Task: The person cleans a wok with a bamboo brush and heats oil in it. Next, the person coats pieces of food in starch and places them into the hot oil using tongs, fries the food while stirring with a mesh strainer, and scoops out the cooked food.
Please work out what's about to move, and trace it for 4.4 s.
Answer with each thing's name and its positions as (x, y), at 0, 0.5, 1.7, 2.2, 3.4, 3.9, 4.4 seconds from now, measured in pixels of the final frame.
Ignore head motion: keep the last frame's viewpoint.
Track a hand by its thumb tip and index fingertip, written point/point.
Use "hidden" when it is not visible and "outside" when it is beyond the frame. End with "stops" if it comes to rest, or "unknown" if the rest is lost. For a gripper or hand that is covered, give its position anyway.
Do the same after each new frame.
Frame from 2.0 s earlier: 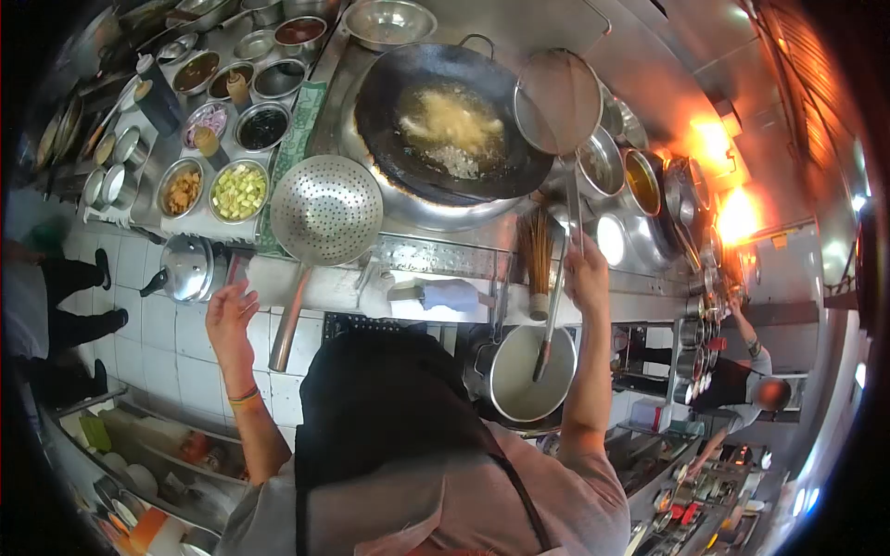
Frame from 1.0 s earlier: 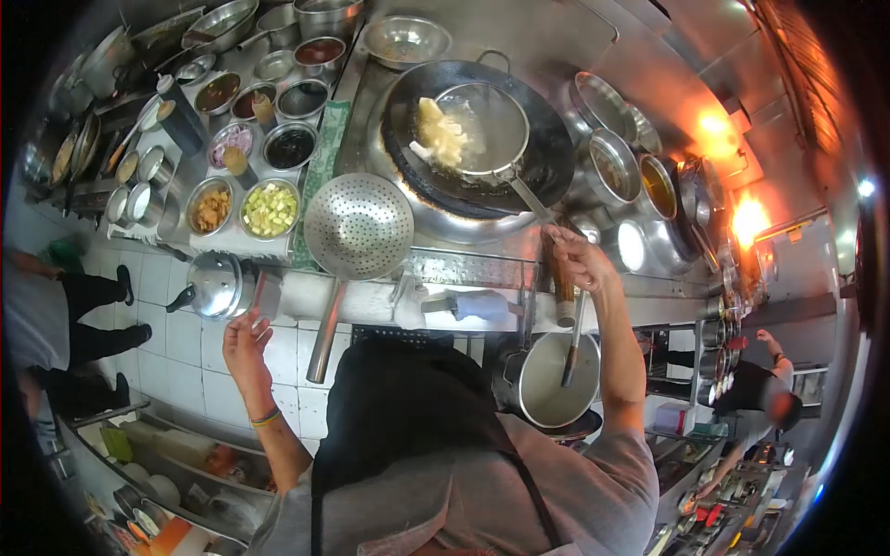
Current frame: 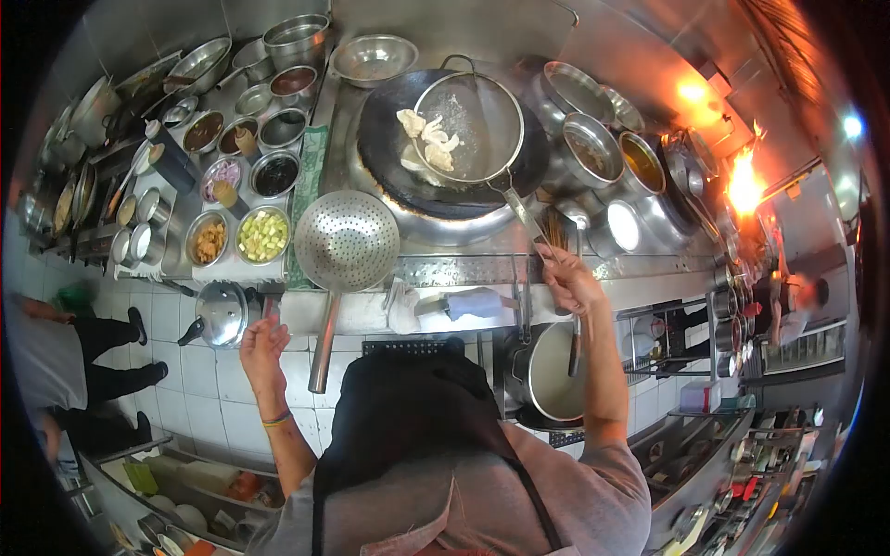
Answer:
wire mesh strainer: (469, 131) (491, 120) (601, 138) stops
left hand: (262, 324)/(266, 322) (263, 318)/(266, 316) (362, 302)/(369, 295) (588, 525)/(572, 521) outside outside (517, 504)/(508, 500)
right hand: (550, 263)/(539, 249) (533, 260)/(529, 242) (603, 246)/(570, 244) (534, 478)/(525, 476) outside stops

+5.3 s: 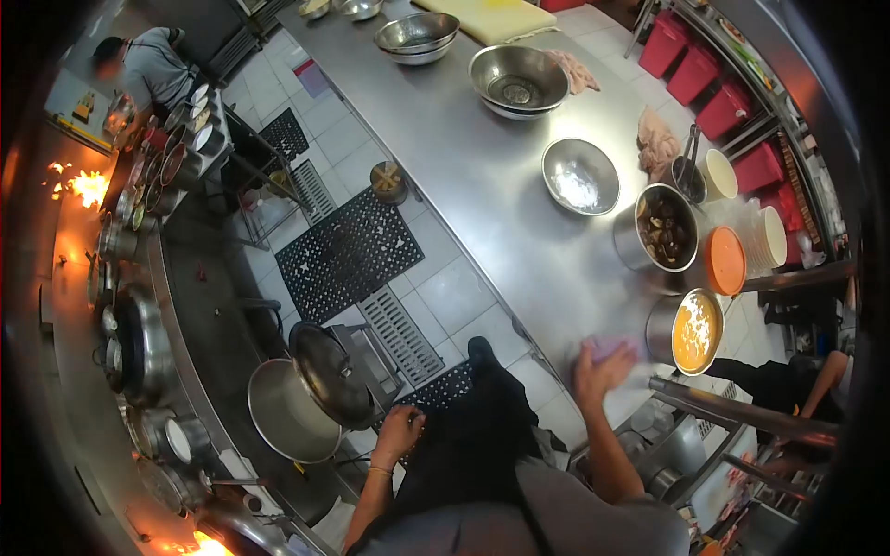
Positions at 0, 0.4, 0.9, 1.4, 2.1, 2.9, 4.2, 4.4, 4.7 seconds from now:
wire mesh strainer: (160, 485) (160, 485) (160, 485) (160, 485) (160, 485) (160, 485) (164, 493) (186, 539) (204, 547)
purple cleaning cloth: (612, 350) (477, 143) (444, 206) (583, 433) hidden hidden hidden hidden hidden
left hand: (423, 420)/(416, 413) (395, 447)/(389, 445) (412, 453)/(405, 449) (400, 499)/(397, 496) (411, 523)/(411, 522) (462, 514)/(467, 513) (467, 530)/(468, 530) (470, 534)/(473, 532) (448, 551)/(447, 546)
right hand: (588, 346)/(628, 341) (464, 152)/(469, 135) (440, 222)/(437, 193) (580, 428)/(585, 411) (424, 445)/(414, 424) (404, 410)/(404, 401) (202, 535)/(205, 538) outside outside

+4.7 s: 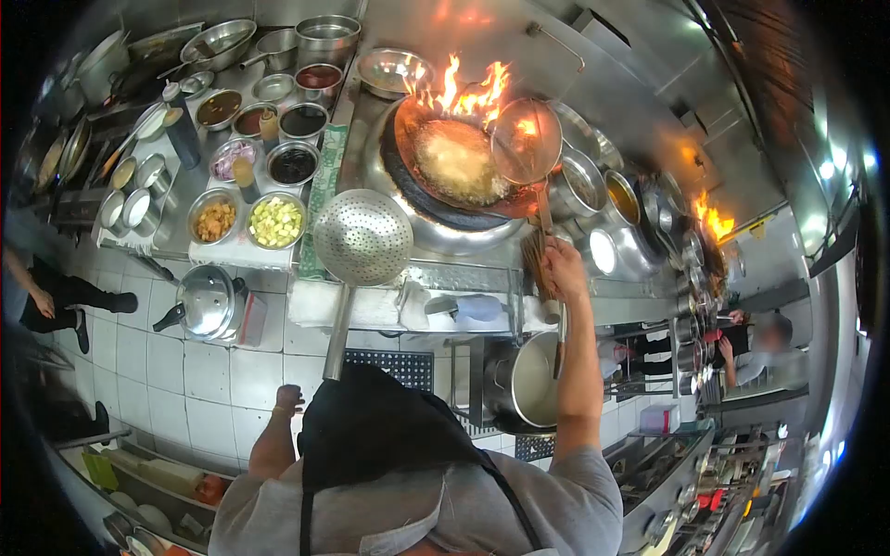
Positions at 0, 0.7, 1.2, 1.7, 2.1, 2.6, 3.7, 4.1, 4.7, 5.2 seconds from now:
wire mesh strainer: (527, 143) (467, 158) (501, 123) (508, 166) (470, 158) (525, 148) (503, 155) (535, 140) (436, 24) (421, 43)
left hand: (297, 386)/(301, 386) (307, 419)/(304, 417) (309, 401)/(307, 399) (309, 405)/(307, 405) (307, 399)/(306, 396) (302, 415)/(300, 409) (305, 411)/(302, 408) (302, 401)/(301, 397) (312, 422)/(311, 419) (316, 441)/(316, 442)
right hand: (548, 249)/(545, 240) (536, 247)/(528, 240) (544, 246)/(537, 236) (540, 250)/(535, 244) (530, 231)/(524, 225) (557, 249)/(554, 242) (551, 259)/(545, 250) (551, 243)/(547, 232) (463, 107)/(457, 107) (428, 93)/(427, 87)

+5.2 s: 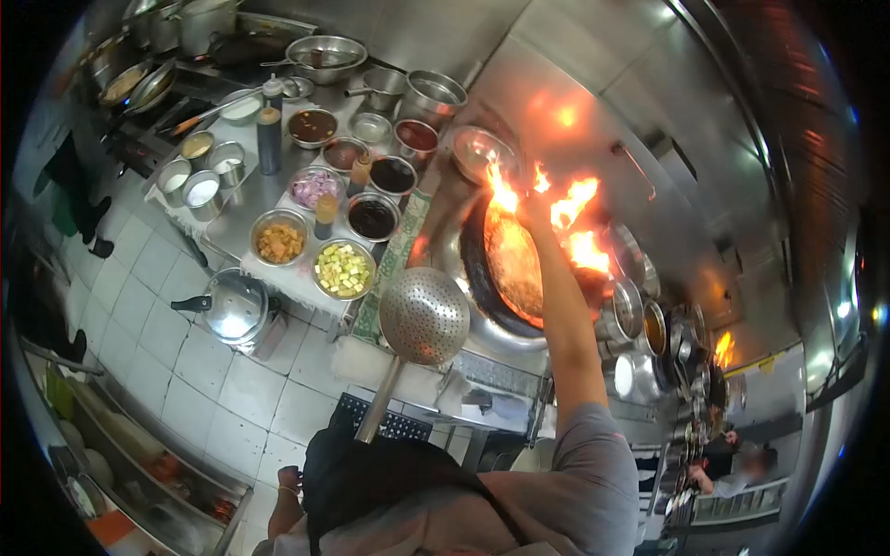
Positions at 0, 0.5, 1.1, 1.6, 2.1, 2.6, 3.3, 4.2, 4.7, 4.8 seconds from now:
wire mesh strainer: (520, 136) (672, 243) (637, 315) stops
left hand: (304, 475)/(303, 476) (297, 425)/(299, 424) (310, 428)/(311, 428) (303, 442)/(302, 440) (320, 438)/(316, 439) (318, 441)/(313, 440) (349, 432)/(345, 429) (361, 445)/(356, 442) (349, 460)/(339, 457) (348, 466)/(339, 464)
right hand: (524, 198)/(524, 191) (635, 332)/(632, 324) (623, 390)/(611, 376) (466, 443)/(451, 442) (435, 498)/(438, 498) (434, 493)/(435, 493) (440, 499)/(438, 497) (444, 516)/(437, 520) (431, 520)/(429, 524) (435, 520)/(438, 524)

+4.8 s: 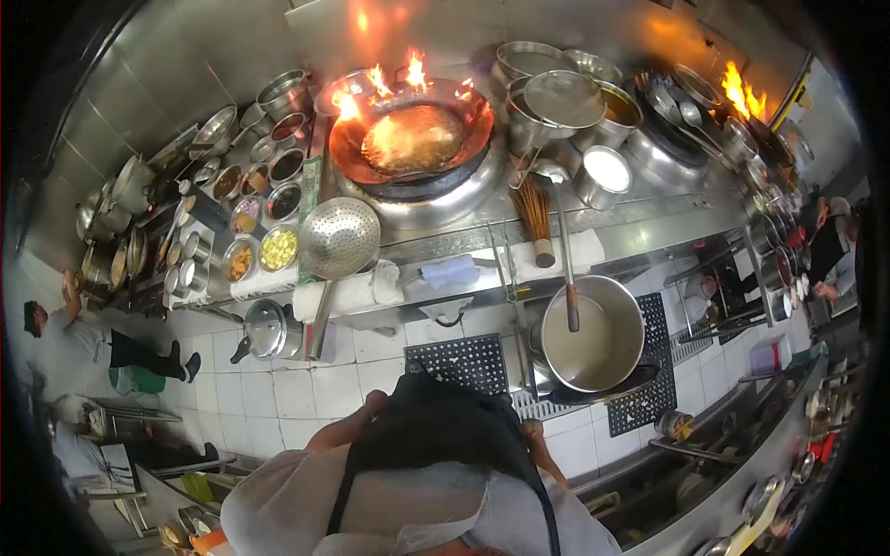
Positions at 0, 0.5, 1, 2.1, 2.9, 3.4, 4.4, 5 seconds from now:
metal tongs: (502, 259) (502, 259) (502, 259) (499, 253) (569, 44) (522, 64) (650, 76) (614, 364)
left hand: (390, 403)/(383, 406) (407, 403)/(402, 403) (401, 413)/(395, 414) (376, 395)/(373, 396) (384, 390)/(376, 393) (391, 378)/(388, 385) (348, 416)/(354, 415) (336, 375)/(339, 376)
right hand: (514, 428)/(520, 431) (527, 433)/(531, 435) (526, 429)/(529, 431) (502, 282)/(513, 278) (590, 63)/(599, 62) (549, 57)/(553, 59) (658, 83)/(673, 83) (632, 374)/(644, 370)

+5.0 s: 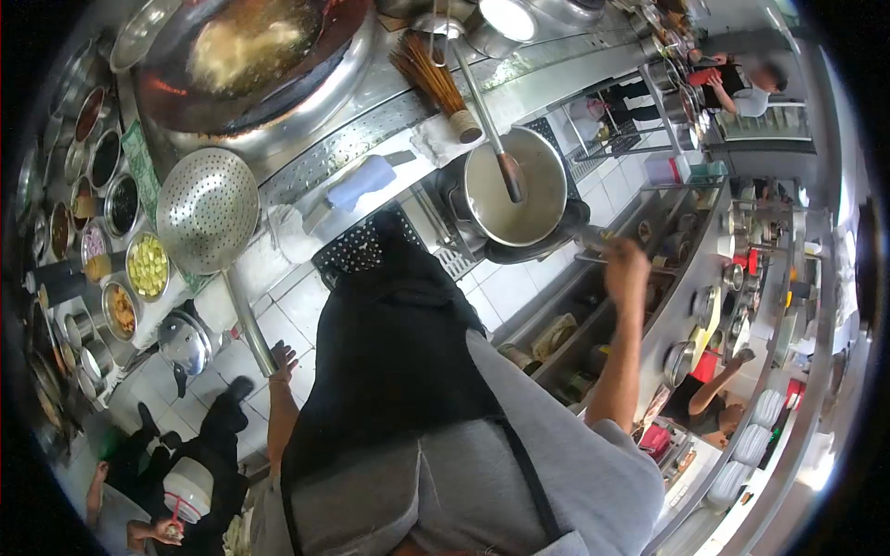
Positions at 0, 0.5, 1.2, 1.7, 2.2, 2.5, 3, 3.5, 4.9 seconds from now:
wire mesh strainer: (441, 17) (441, 17) (441, 17) outside outside (202, 15) (240, 35) outside outside
metal tongs: (594, 245) (467, 209) (443, 204) hidden hidden hidden hidden hidden hidden
left hand: (280, 344)/(281, 341) (310, 337)/(307, 333) (322, 333)/(320, 332) (305, 312)/(310, 312) (318, 324)/(312, 321) (323, 328)/(318, 327) (314, 334)/(314, 327) (316, 333)/(314, 331) (324, 340)/(315, 337)
right hand: (607, 247)/(615, 240) (475, 221)/(479, 221) (481, 115)/(461, 120) (443, 31)/(435, 19) (346, 65)/(335, 49) (328, 76)/(316, 61) (405, 43)/(379, 31) (470, 10)/(460, 3) (417, 193)/(417, 185)

